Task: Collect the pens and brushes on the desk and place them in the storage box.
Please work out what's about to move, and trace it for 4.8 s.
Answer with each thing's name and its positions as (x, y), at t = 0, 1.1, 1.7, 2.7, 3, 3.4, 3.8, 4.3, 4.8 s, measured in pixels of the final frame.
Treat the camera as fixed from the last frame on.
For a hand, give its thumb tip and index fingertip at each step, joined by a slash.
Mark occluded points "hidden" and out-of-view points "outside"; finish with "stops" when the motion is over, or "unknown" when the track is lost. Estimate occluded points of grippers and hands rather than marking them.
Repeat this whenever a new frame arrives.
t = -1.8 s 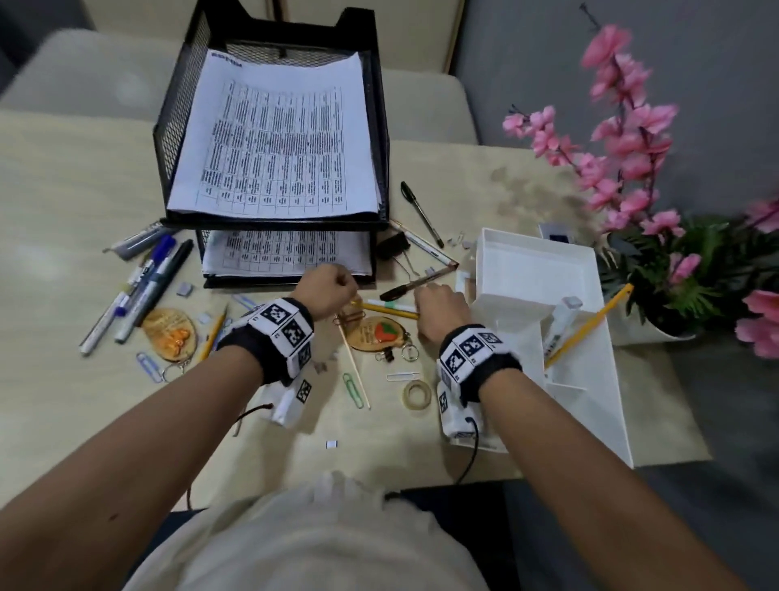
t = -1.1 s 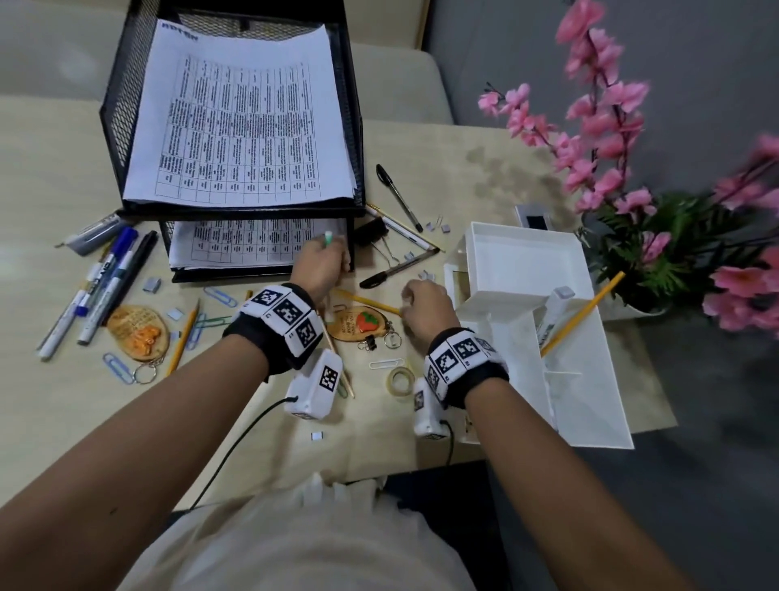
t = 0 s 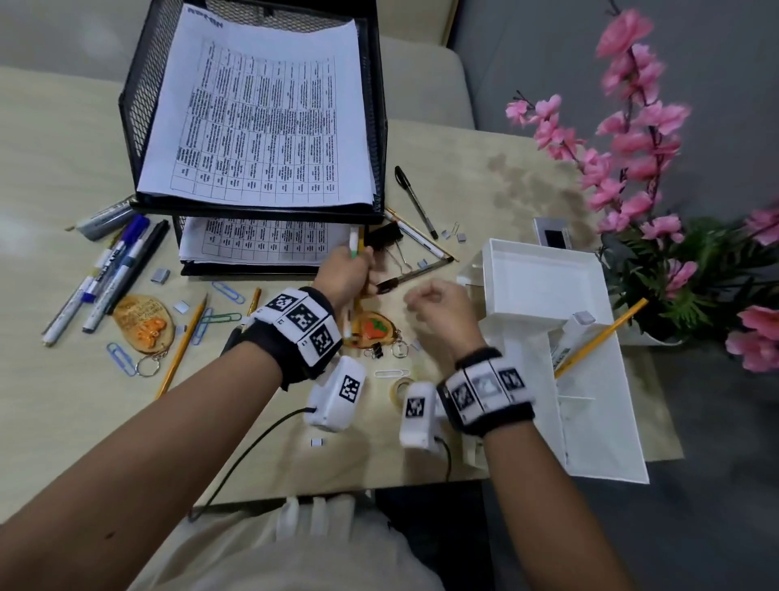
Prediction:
white pen with green band: (353, 247) (347, 245) (362, 254) (619, 317) (633, 324) (606, 316) (620, 326) (619, 355) (612, 359)
yellow pencil: (358, 286) (356, 268) hidden (614, 347) (628, 352) (616, 347) stops
white marker with black lettering: (422, 240) hidden hidden hidden hidden (611, 376) hidden hidden hidden
black capped ballpoint pen: (415, 201) (415, 201) (443, 186) (597, 345) (616, 351) (606, 360) (596, 337) stops
left hand: (370, 247)/(377, 262) (362, 233)/(373, 250) (378, 260)/(375, 286) (630, 334)/(612, 338) (650, 347)/(640, 341) (630, 323)/(612, 315) (684, 274)/(667, 312) (604, 318)/(611, 305) (521, 274)/(531, 266)
right hand: (412, 300)/(402, 298) (416, 253)/(403, 249) (434, 225)/(436, 228) (584, 375)/(576, 364) (612, 382)/(603, 371) (628, 382)/(625, 374) (601, 348)/(592, 351) (609, 380)/(632, 341) (607, 329)/(605, 297)

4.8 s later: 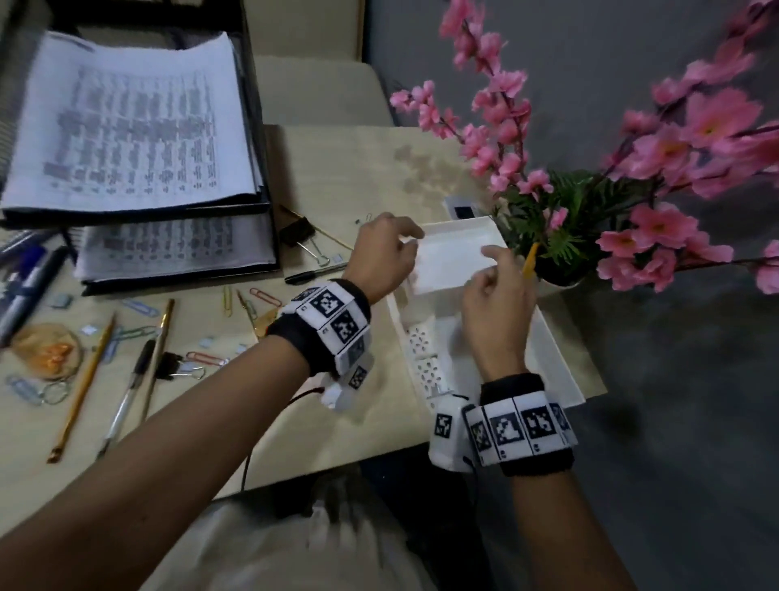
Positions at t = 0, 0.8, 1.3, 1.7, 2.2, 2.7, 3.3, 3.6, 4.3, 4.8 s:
black capped ballpoint pen: (319, 272) (297, 286) (316, 290) (176, 279) (204, 323) (196, 289) (211, 300) (80, 284) (73, 314) (255, 292)
thin wooden paintbrush: (248, 313) (248, 313) (248, 313) (248, 313) (226, 334) (201, 279) (200, 295) (73, 300) (53, 353) (250, 316)
thin wooden paintbrush: (319, 230) (319, 230) (319, 230) (319, 230) (319, 230) (322, 233) (224, 292) (88, 284) (65, 356) (261, 325)
thick wooden paintbrush: (156, 359) (156, 359) (156, 359) (156, 359) (156, 359) (156, 359) (156, 359) (156, 359) (134, 347) (339, 318)
left hand: (409, 239)/(421, 232) (260, 266)/(266, 283) (279, 286)/(284, 299) (189, 269)/(186, 286) (218, 304)/(230, 315) (210, 271)/(225, 282) (205, 250)/(228, 261) (86, 261)/(87, 291) (74, 305)/(84, 310) (278, 276)/(296, 293)
right hand: (485, 273)/(481, 246) (320, 273)/(307, 278) (326, 304)/(325, 304) (262, 347)/(271, 356) (245, 366)/(242, 369) (342, 239)/(343, 240) (242, 331)/(234, 331) (156, 356)/(156, 363) (142, 375)/(155, 369) (322, 326)/(316, 332)

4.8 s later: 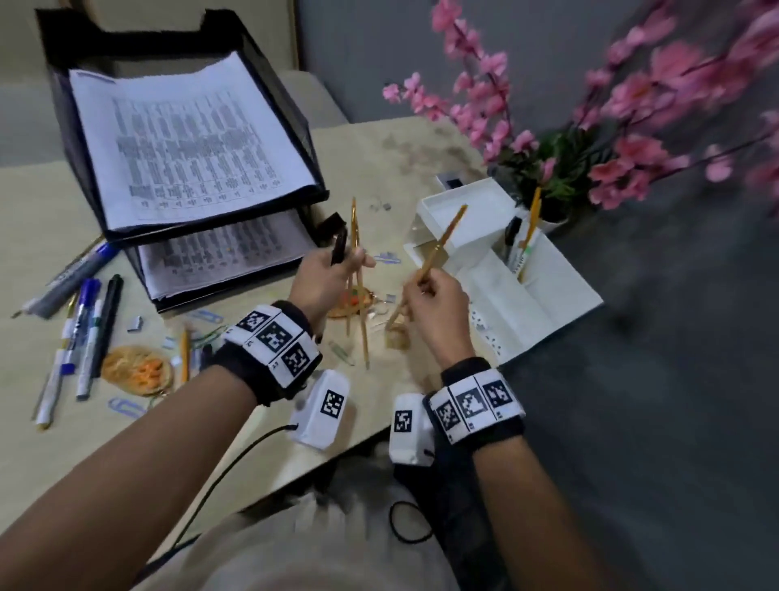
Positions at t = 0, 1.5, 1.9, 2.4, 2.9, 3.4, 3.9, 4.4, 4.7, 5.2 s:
black capped ballpoint pen: (333, 268) (524, 218) (528, 228) hidden hidden hidden hidden hidden hidden hidden
thin wooden paintbrush: (351, 280) (577, 278) (581, 281) (584, 291) stops
thin wooden paintbrush: (360, 286) (571, 286) (575, 290) (589, 293) stops
thick wooden paintbrush: (427, 264) (578, 289) (582, 292) (595, 290) stops
clear pen with black grip: (204, 359) hidden hidden hidden (204, 405) (137, 376) (70, 402) outside outside outside
yellow pencil with eraser: (185, 356) (185, 356) (185, 356) (185, 356) (185, 356) (185, 356) (172, 364) outside outside (1, 376)
slim black marker: (106, 324) (106, 324) (106, 324) (106, 324) (106, 324) (106, 324) (106, 324) (100, 350) (126, 327) (29, 376)
white pen with dark green band: (89, 353) (89, 353) (89, 353) (89, 353) (89, 353) (89, 353) (89, 353) (89, 353) (89, 353) (105, 349)
left hand: (362, 244)/(374, 258) (525, 236)/(525, 229) (523, 234)/(526, 209) (298, 269)/(307, 275) (98, 399)/(119, 399) (82, 327)/(106, 342) (83, 366)/(93, 362) outside outside outside/(15, 344)
right hand: (407, 278)/(403, 284) (577, 278)/(581, 277) (613, 272)/(614, 262) (349, 257)/(342, 260) (192, 383)/(206, 377) (146, 357)/(156, 377) (166, 378)/(173, 389) (82, 310)/(85, 312) (97, 326)/(125, 291) (37, 372)/(32, 384)

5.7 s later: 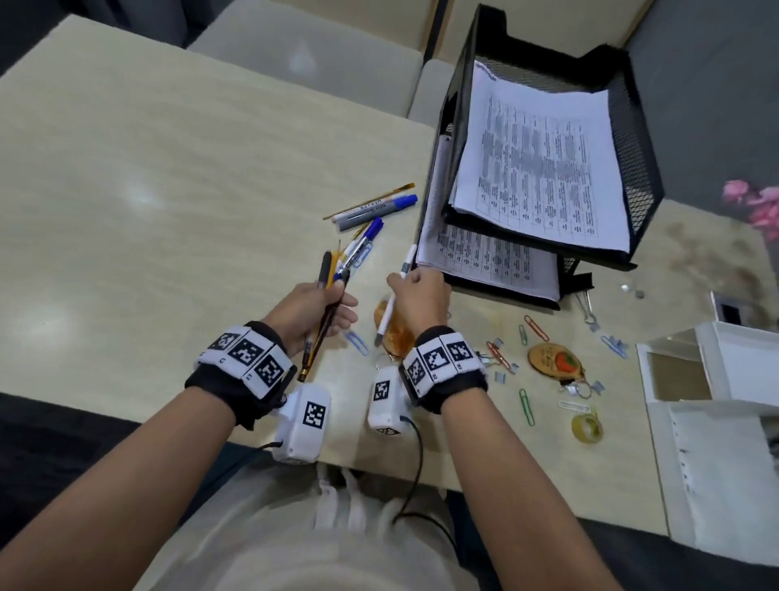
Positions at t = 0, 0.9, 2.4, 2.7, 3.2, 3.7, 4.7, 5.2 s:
clear pen with black grip: (316, 305) outside outside outside hidden hidden hidden hidden
yellow pencil with eraser: (321, 311) outside outside outside hidden hidden hidden hidden
slim black marker: (326, 323) outside outside outside hidden hidden hidden hidden
white pen with dark green band: (396, 292) outside outside outside hidden hidden hidden hidden
blue capped pen: (362, 244) (362, 244) (362, 244) (362, 244) (362, 244) (327, 240) (263, 201) (256, 232)
white pen with yellow band: (324, 280) (324, 280) (324, 280) (324, 280) (324, 280) (324, 280) (280, 215) (269, 248)
left hand: (342, 278)/(355, 300) outside outside (624, 312)/(600, 323) (288, 256)/(300, 265) (303, 215)/(311, 237) (279, 175)/(282, 192) (283, 223)/(289, 229)
right hand: (391, 278)/(399, 291) outside outside (677, 341)/(662, 318) (359, 263)/(358, 266) (327, 260)/(327, 269) (367, 204)/(362, 210) (365, 205)/(377, 194)

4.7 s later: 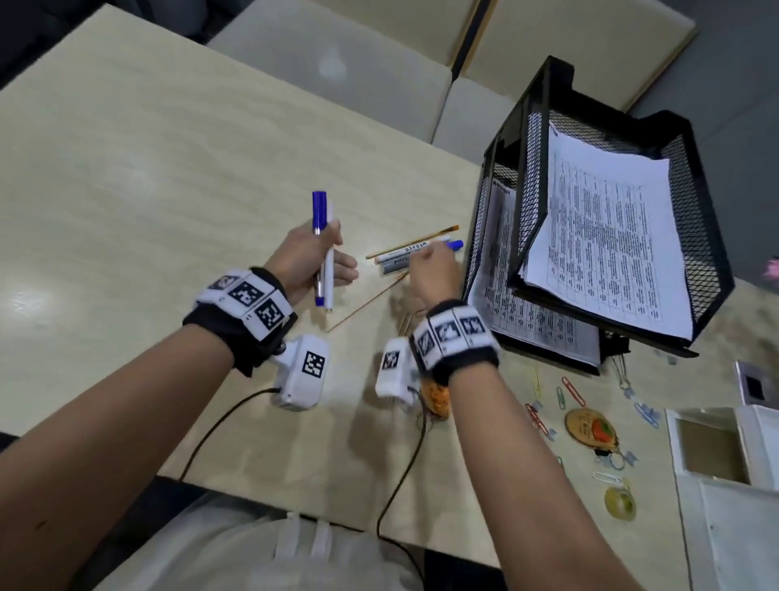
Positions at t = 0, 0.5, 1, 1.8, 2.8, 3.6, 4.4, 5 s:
blue capped pen: (319, 247) (305, 276) (294, 259) (395, 334) outside outside outside outside
white pen with yellow band: (330, 258) (311, 288) (301, 258) hidden outside outside outside hidden
grey marker with blue cap: (414, 258) (420, 263) (320, 283) (407, 364) outside outside stops
white marker with black lettering: (404, 252) (404, 252) (399, 253) (482, 329) outside outside stops
left hand: (338, 221)/(340, 240) (332, 267)/(340, 275) (308, 237)/(323, 248) (421, 317)/(435, 336) outside outside outside (520, 348)/(543, 363)
right hand: (420, 253)/(412, 257) (421, 257)/(434, 246) (415, 240)/(406, 234) (470, 357)/(480, 331) outside outside outside (626, 398)/(606, 384)

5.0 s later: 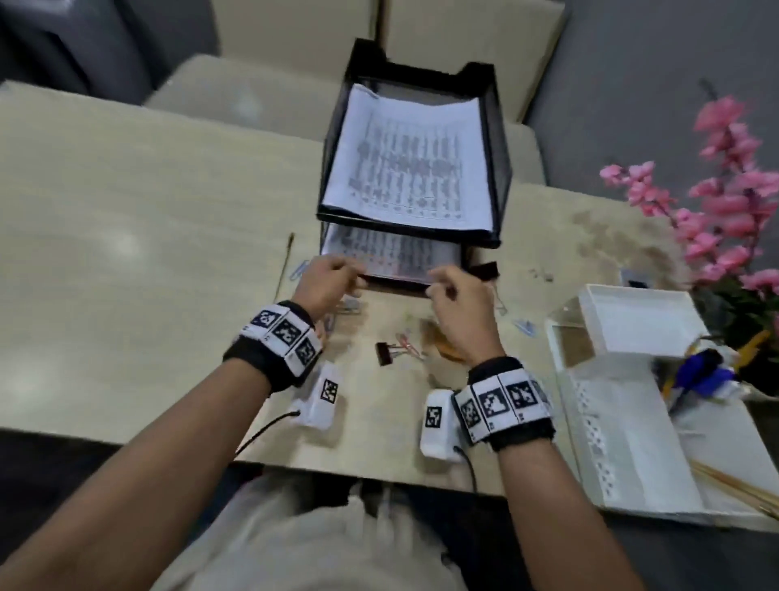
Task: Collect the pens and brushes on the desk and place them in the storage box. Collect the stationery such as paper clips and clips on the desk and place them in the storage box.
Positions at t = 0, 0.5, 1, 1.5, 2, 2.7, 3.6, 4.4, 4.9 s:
fine-tipped wooden paintbrush: hidden (253, 334) (224, 304) (178, 295) (487, 330) hidden (771, 518) stops
small flat wooden paintbrush: (284, 271) (284, 271) (284, 271) (275, 278) (559, 326) outside outside stops
large black binder clip: (483, 272) (483, 272) (483, 272) (483, 272) (483, 272) (483, 272) (483, 272) (496, 274) (662, 394)
wooden strawberry keychain: (448, 345) (448, 345) (448, 345) (448, 345) (448, 345) (448, 345) hidden (472, 346) (520, 329)
left hand: (349, 270)/(364, 276) (198, 308)/(209, 308) (247, 271)/(251, 292) (197, 292)/(211, 294) (506, 308)/(501, 327) (703, 407)/(700, 418) (574, 304)/(584, 302) (465, 359)/(472, 324) (524, 331)/(515, 323)
right hand: (433, 288)/(420, 282) (248, 340)/(267, 339) (235, 326)/(241, 330) (264, 305)/(273, 303) (512, 369)/(523, 353) (730, 456)/(719, 456) (642, 329)/(632, 316) (511, 301)/(506, 304) (686, 388)/(673, 402)

